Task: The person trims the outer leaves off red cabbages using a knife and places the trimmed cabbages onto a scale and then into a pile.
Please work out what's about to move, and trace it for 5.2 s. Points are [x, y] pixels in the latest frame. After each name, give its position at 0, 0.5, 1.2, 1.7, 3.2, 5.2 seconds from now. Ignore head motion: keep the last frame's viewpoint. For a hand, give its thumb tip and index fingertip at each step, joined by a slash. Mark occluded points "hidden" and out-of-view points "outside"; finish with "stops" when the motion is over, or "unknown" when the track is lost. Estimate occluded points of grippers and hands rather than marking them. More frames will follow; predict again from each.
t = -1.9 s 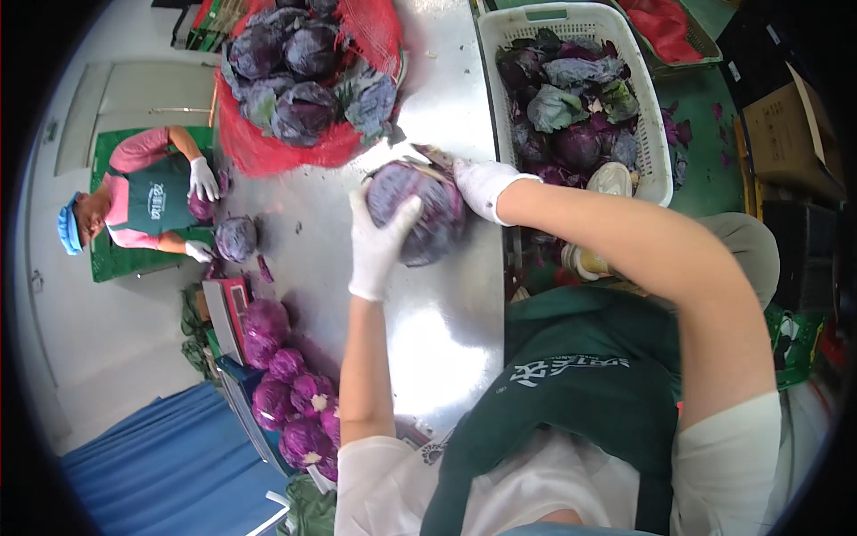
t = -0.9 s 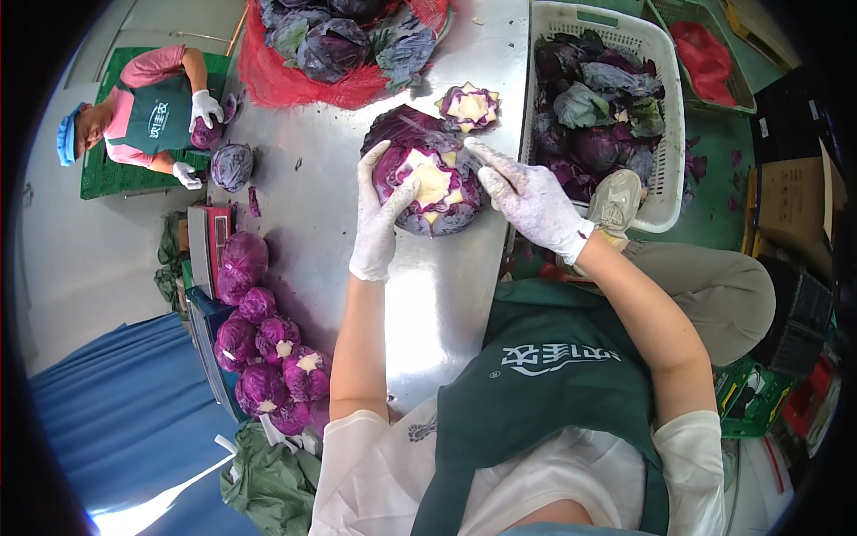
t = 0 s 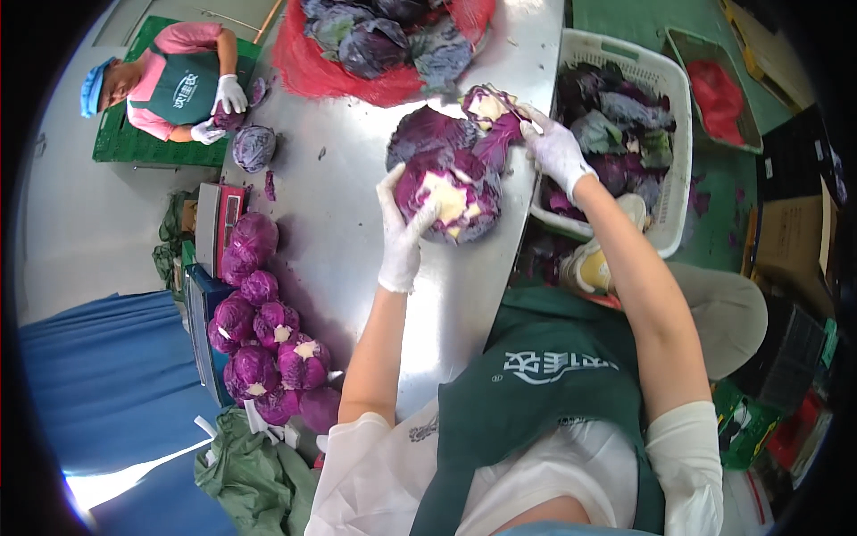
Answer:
red cabbage: [447, 196] [455, 198] [443, 201] [443, 214] [433, 220] [429, 212]
knife: [506, 106] [445, 139] [509, 151] [448, 187] [498, 134] hidden
small purple leaf piece: [499, 139] hidden hidden hidden [540, 105] [540, 105]
left hand: [437, 199]/[407, 165] [453, 208]/[423, 158] [443, 208]/[393, 180] [446, 220]/[409, 175] [444, 237]/[388, 195] [422, 223]/[381, 186]
right hand: [522, 122]/[524, 105] [465, 179]/[464, 143] [514, 176]/[514, 151] [483, 209]/[477, 164] [514, 164]/[513, 156] [447, 190]/[464, 190]

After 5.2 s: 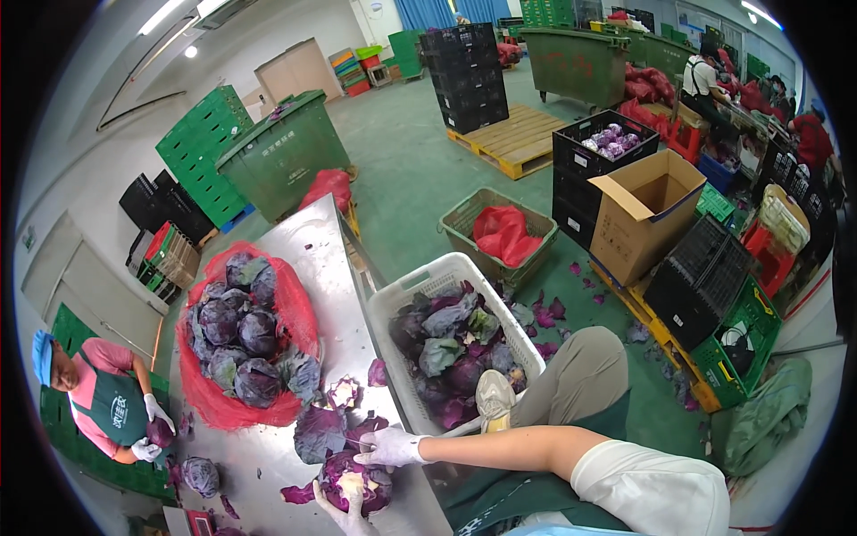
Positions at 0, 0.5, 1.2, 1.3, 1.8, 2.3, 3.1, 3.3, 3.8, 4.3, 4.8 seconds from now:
red cabbage: [355, 481] [359, 480] [356, 482] [357, 482] [356, 483] [355, 482] [355, 482] [356, 481] [356, 476] [353, 483] [362, 460]
knife: hidden hidden hidden hidden hidden hidden hidden hidden hidden [368, 429] [383, 411]
right hand: [353, 460]/[367, 455] [375, 453]/[375, 448] [370, 454]/[371, 448] [370, 453]/[370, 448] [370, 455]/[368, 449] [366, 453]/[369, 450] [365, 453]/[368, 449] [362, 455]/[369, 448] [375, 456]/[378, 457] [373, 447]/[370, 432] [393, 431]/[384, 411]

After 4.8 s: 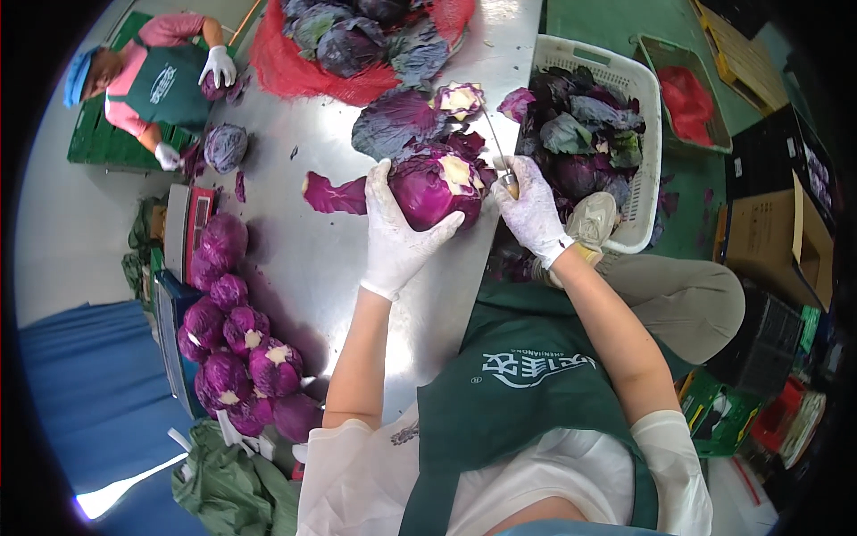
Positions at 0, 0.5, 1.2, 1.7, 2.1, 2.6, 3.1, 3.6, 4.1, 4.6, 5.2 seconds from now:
knife: [498, 150] [453, 177] [490, 183] [457, 147] [461, 157] [459, 176] [469, 154] [463, 141] [472, 120] [464, 83] [415, 171]
left hand: [457, 219]/[383, 160] [455, 208]/[393, 145] [452, 234]/[375, 179] [438, 233]/[357, 178] [456, 229]/[391, 163] [470, 222]/[405, 157] [460, 214]/[393, 160] [456, 218]/[388, 165] [437, 243]/[387, 175] [453, 226]/[375, 177] [457, 230]/[386, 167]
right hand: [493, 179]/[498, 150] [490, 213]/[487, 202] [487, 193]/[493, 171] [478, 191]/[479, 167] [490, 198]/[491, 179] [494, 215]/[496, 203] [499, 185]/[499, 161] [494, 175]/[474, 135] [470, 160]/[479, 132] [483, 108]/[487, 86] [455, 190]/[442, 157]

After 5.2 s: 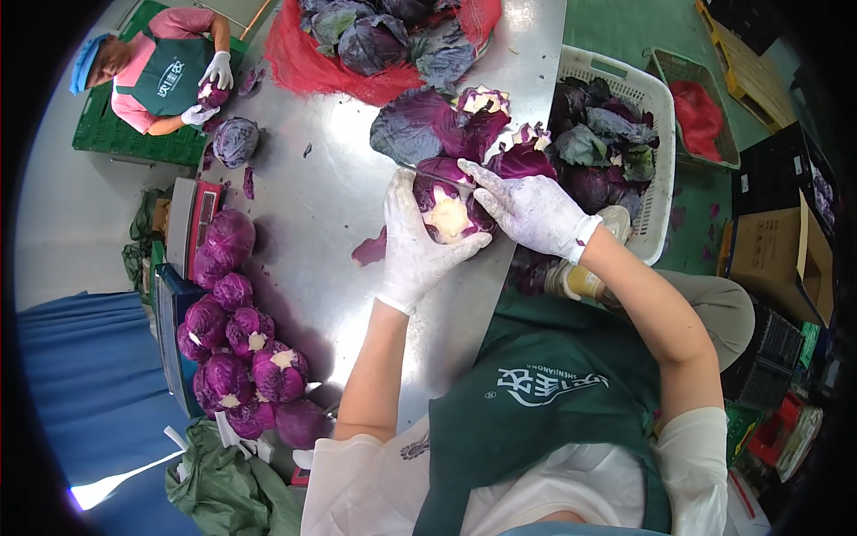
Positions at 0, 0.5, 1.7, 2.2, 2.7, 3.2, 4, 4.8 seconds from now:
red cabbage: [450, 202] [455, 204] [461, 203] [466, 207] [445, 205] [461, 214] [426, 199] [441, 208]
knife: [439, 177] [464, 145] [454, 149] [436, 140] [443, 153] [449, 165] hidden [431, 172]
left hand: [479, 240]/[408, 171] [478, 241]/[409, 170] [482, 246]/[418, 163] [484, 254]/[439, 150] [464, 249]/[404, 164] [476, 260]/[444, 167] [455, 222]/[373, 177] [467, 234]/[405, 171]
right hand: [480, 199]/[468, 164] [489, 153]/[469, 131] [461, 190]/[464, 141] [482, 156]/[479, 145] [466, 192]/[472, 143] [484, 220]/[486, 174] [497, 166]/[500, 135] [465, 201]/[459, 164]

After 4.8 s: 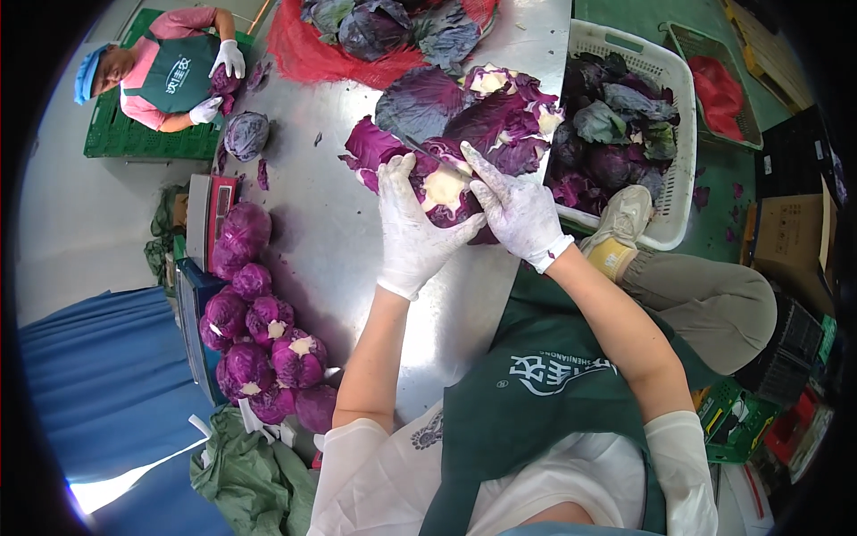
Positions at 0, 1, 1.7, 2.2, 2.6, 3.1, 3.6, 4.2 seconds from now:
red cabbage: [449, 192] [436, 211] [425, 223] [426, 233] [413, 253] [432, 197] [444, 190] [458, 220]
knife: [437, 155] [446, 174] [453, 134] [469, 148] [471, 164] [463, 143] [454, 121] [452, 87]
large dark purple cabbage leaf: [493, 127] [493, 127] [493, 127] [493, 127] [493, 127] [496, 103] [492, 92] hidden
left hand: [477, 217]/[410, 156] [462, 244]/[393, 175] [458, 253]/[378, 197] [460, 264]/[377, 212] [417, 258]/[374, 249] [449, 216]/[392, 177] [471, 212]/[408, 156] [481, 257]/[458, 207]
right hand: [473, 184]/[465, 146] [476, 202]/[472, 166] [453, 184]/[473, 143] [489, 167]/[496, 160] [449, 222]/[475, 163] [495, 135]/[498, 81] [430, 156]/[451, 120] [477, 113]/[480, 92]

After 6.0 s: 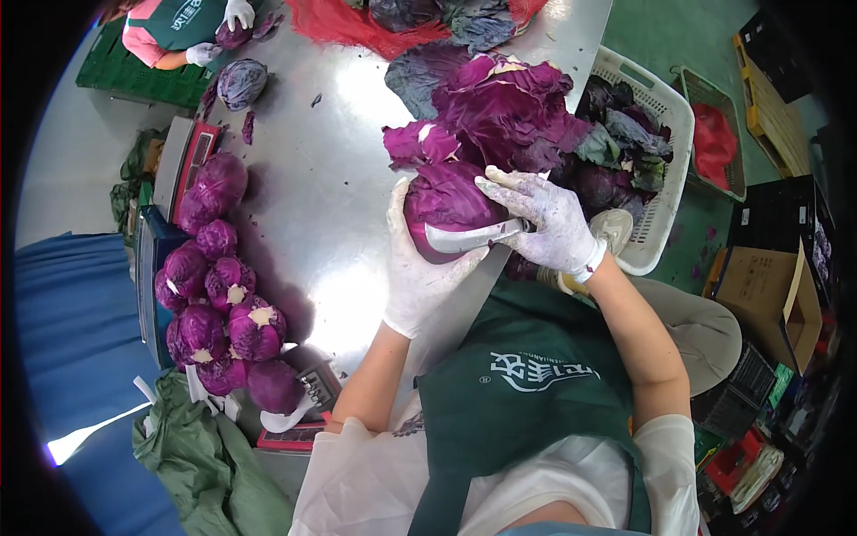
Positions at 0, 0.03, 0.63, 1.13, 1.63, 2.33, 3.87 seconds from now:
red cabbage: [454, 212] [453, 212] [457, 210] [430, 242] [444, 220] [411, 240] [405, 248]
knife: [471, 237] [470, 237] [481, 122] [450, 153] [447, 161] [424, 161] [492, 70]
left hand: [479, 249]/[409, 183] [477, 247]/[406, 180] [480, 245]/[413, 171] [431, 240]/[394, 204] [470, 252]/[410, 186] [404, 259]/[369, 209] [408, 231]/[457, 214]
right hand: [489, 235]/[480, 182] [489, 232]/[479, 183] [479, 173]/[506, 111] [445, 208]/[465, 169] [479, 203]/[481, 179] [432, 187]/[430, 186] [513, 88]/[524, 86]

